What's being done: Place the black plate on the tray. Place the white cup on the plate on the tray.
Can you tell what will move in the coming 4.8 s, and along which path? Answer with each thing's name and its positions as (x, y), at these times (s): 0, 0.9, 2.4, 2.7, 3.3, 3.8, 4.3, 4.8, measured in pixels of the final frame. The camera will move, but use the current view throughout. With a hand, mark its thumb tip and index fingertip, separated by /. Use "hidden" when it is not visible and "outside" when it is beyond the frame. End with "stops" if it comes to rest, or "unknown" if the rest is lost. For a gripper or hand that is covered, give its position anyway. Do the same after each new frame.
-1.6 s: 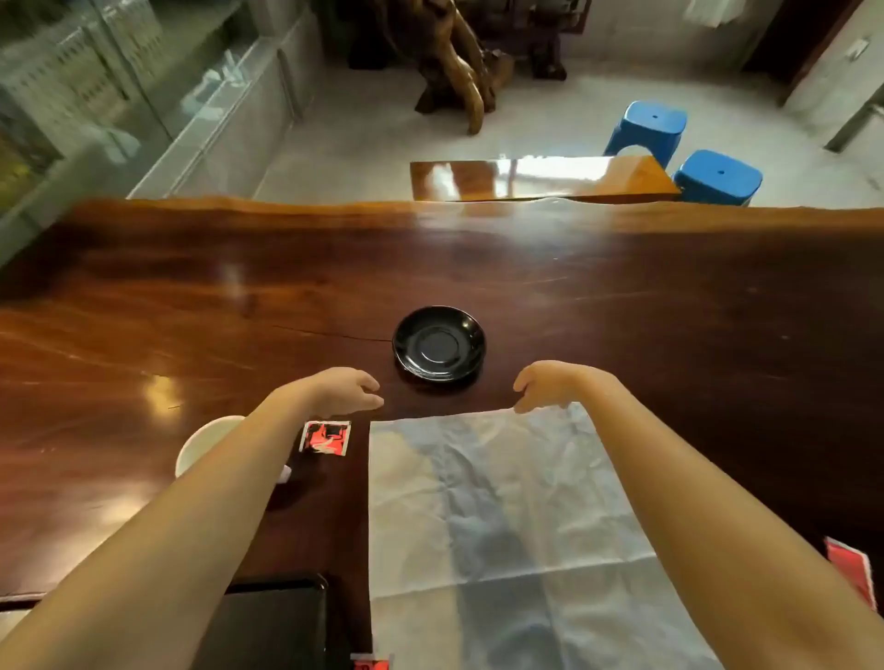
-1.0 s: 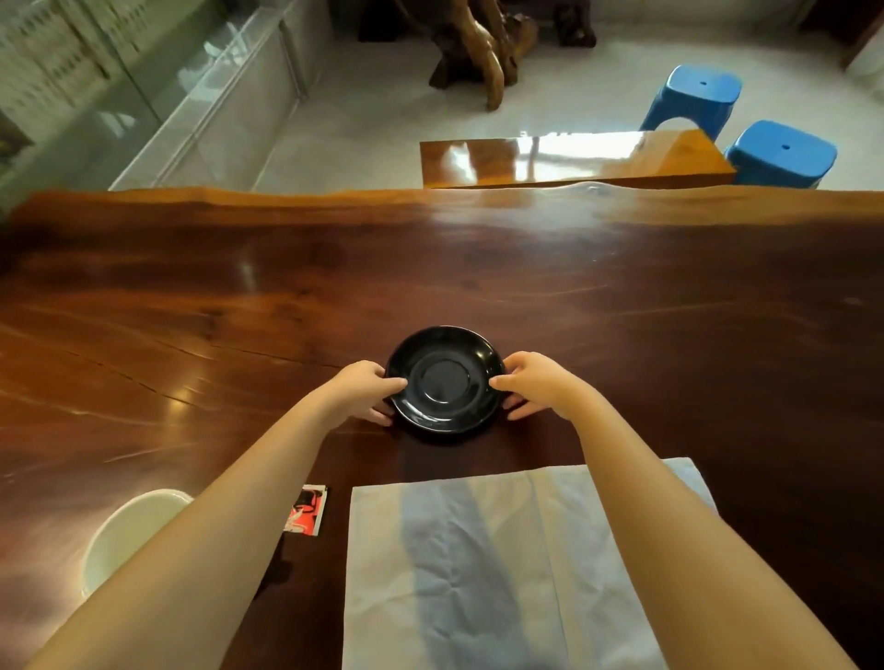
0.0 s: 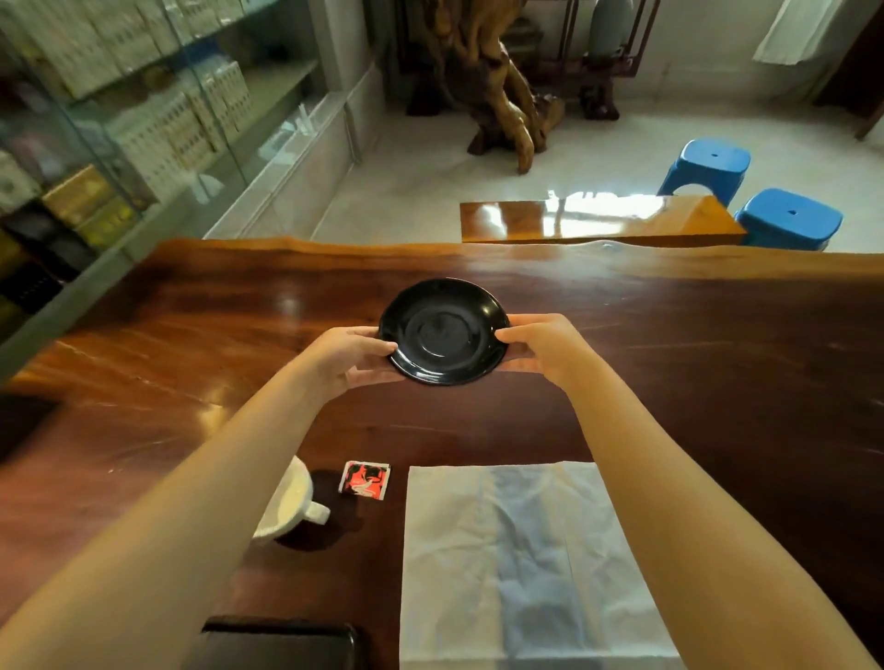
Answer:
black plate: (443, 332) (119, 609) outside stops
white cup: (280, 499) (280, 499) (280, 499) (280, 499) (280, 499) (275, 489) (253, 475) (106, 619)
left hand: (395, 351)/(406, 342) (34, 669)/(63, 636) outside outside/(136, 643) (213, 560)/(227, 508) (254, 530)/(262, 458) (221, 533)/(236, 449) outside/(61, 597)
right hand: (498, 342)/(490, 326) (223, 591)/(221, 551) outside/(238, 666) (295, 661)/(319, 605) (341, 524)/(350, 481) (321, 517)/(314, 481) (301, 502)/(292, 464) (163, 661)/(150, 603)

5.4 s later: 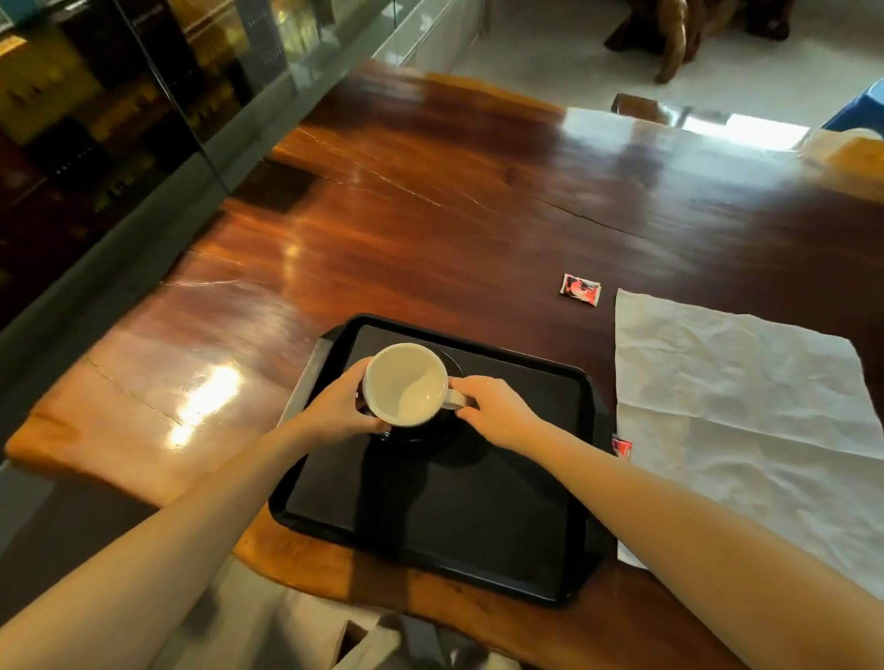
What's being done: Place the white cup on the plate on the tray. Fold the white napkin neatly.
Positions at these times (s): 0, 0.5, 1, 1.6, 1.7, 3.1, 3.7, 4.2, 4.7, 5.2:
white cloth napkin: (760, 431) (760, 431) (760, 431) (760, 431) (760, 431) (760, 431) (760, 431) (769, 428) outside outside
left hand: (395, 427)/(392, 359) (397, 431)/(391, 363) (360, 394)/(373, 342) (583, 388)/(587, 357) (622, 404)/(623, 374) (728, 451)/(706, 406) (739, 614)/(723, 554) (746, 514)/(754, 513) outside outside
right hand: (457, 408)/(439, 381) (456, 415)/(441, 383) (467, 417)/(459, 377) (631, 441)/(633, 407) (677, 451)/(681, 415) (818, 465)/(821, 427) (794, 619)/(771, 547) outside outside outside

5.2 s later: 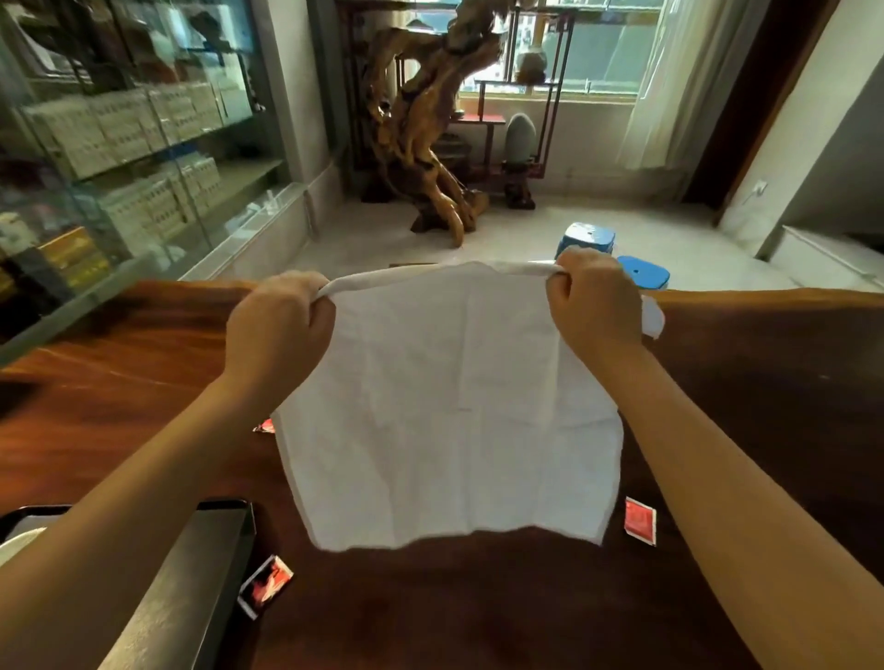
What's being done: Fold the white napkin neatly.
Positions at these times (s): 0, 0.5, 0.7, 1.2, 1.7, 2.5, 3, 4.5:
white cloth napkin: (456, 407) (443, 471) (431, 480) (426, 500) (421, 518) (426, 534) stops
left hand: (318, 287)/(324, 292) (346, 360)/(356, 363) (345, 369)/(353, 371) (332, 426)/(342, 421) (298, 575)/(324, 536) (291, 628)/(310, 587) (417, 617)/(426, 584) (392, 493)/(381, 465)
right hand: (561, 258)/(559, 266) (517, 357)/(513, 355) (512, 369)/(503, 367) (511, 422)/(503, 416) (528, 524)/(513, 502) (532, 585)/(515, 560) (540, 601)/(553, 554) (424, 493)/(432, 467)

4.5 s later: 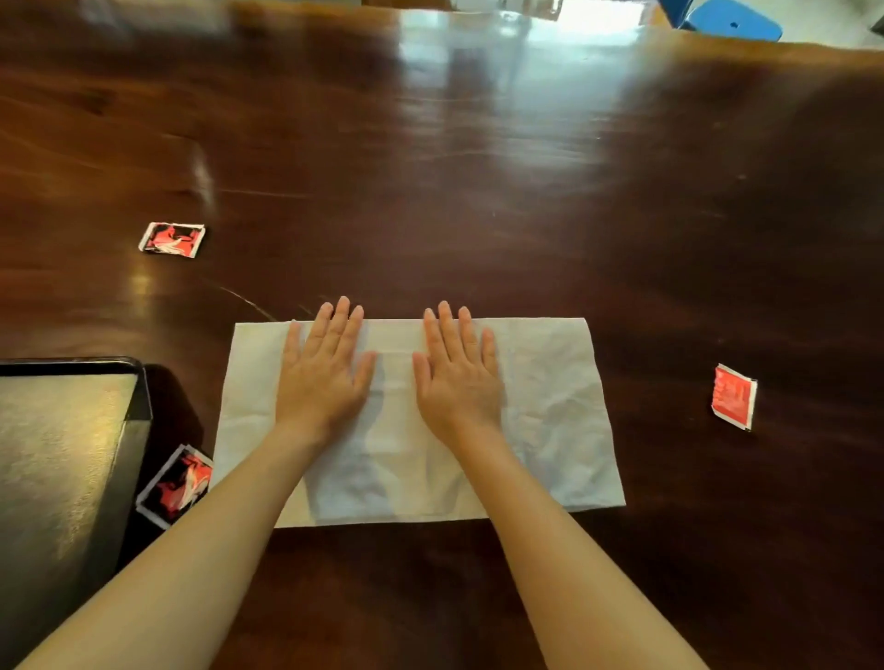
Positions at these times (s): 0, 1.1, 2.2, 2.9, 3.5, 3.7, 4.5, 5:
white cloth napkin: (417, 417) (417, 417) (434, 414) (456, 331) (452, 401) (441, 390) (424, 400) (429, 411)
left hand: (371, 352)/(354, 308) (319, 438)/(293, 383) (309, 521)/(307, 506) (218, 286)/(224, 276) (219, 325)/(230, 328) (274, 298)/(278, 297) (214, 415)/(228, 394) (233, 490)/(237, 457)
right hand: (421, 353)/(432, 312) (529, 420)/(554, 368) (571, 484)/(558, 479) (659, 295)/(683, 306) (671, 330)/(678, 331) (611, 308)/(600, 316) (603, 404)/(598, 401) (598, 438)/(594, 426)

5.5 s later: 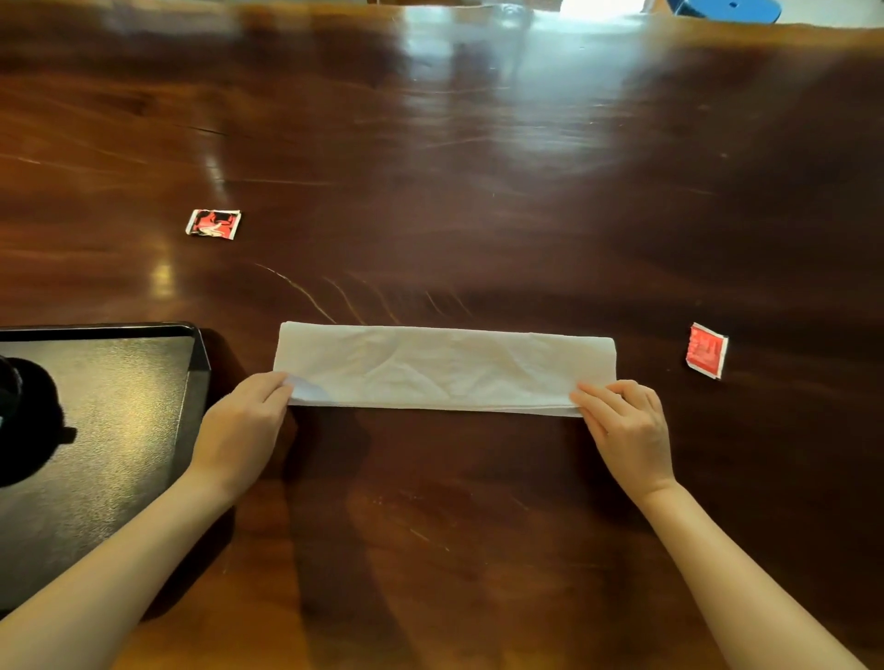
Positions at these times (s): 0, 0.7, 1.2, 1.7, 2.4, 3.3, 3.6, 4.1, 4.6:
white cloth napkin: (445, 367) (445, 368) (444, 370) (444, 370) (442, 373) (543, 310) (437, 303) (437, 333) (441, 347)
left hand: (268, 410)/(277, 389) (289, 399)/(278, 404) (364, 350)/(331, 319) (357, 356)/(315, 321) (544, 439)/(517, 351) outside (396, 131)/(388, 148) (420, 268)/(423, 261) (439, 432)/(443, 412)
right hand: (586, 409)/(582, 391) (579, 422)/(579, 401) (385, 359)/(393, 317) (547, 353)/(559, 313) (577, 324)/(567, 320) outside (458, 146)/(462, 148) (494, 241)/(472, 245) (488, 381)/(478, 359)

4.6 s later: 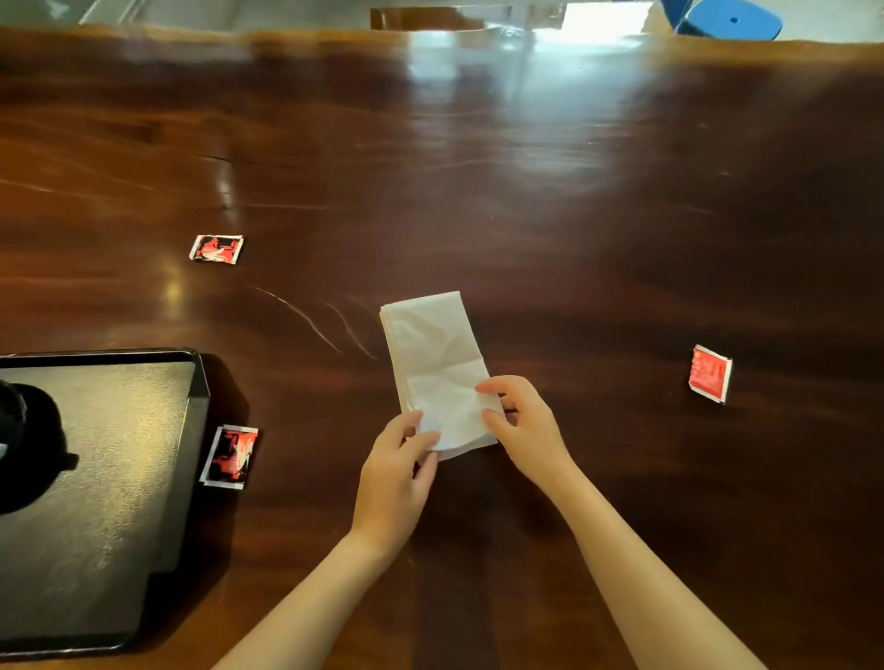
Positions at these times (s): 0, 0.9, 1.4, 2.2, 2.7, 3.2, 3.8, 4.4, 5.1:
white cloth napkin: (439, 372) (438, 386) (440, 384) (440, 384) (447, 373) (445, 404) (450, 418) stops
left hand: (436, 459)/(440, 439) (432, 453)/(412, 416) (450, 392)/(418, 354) (496, 454)/(492, 403) (475, 439)/(468, 397) (401, 410)/(420, 412) (426, 438)/(403, 407) (398, 405)/(380, 368) (439, 421)/(411, 383)
right hand: (486, 406)/(476, 385) (491, 426)/(478, 407) (431, 338)/(425, 304) (436, 305)/(432, 275) (458, 295)/(453, 294) (462, 367)/(453, 364) (481, 464)/(478, 435) (521, 401)/(532, 361) (469, 407)/(472, 362)

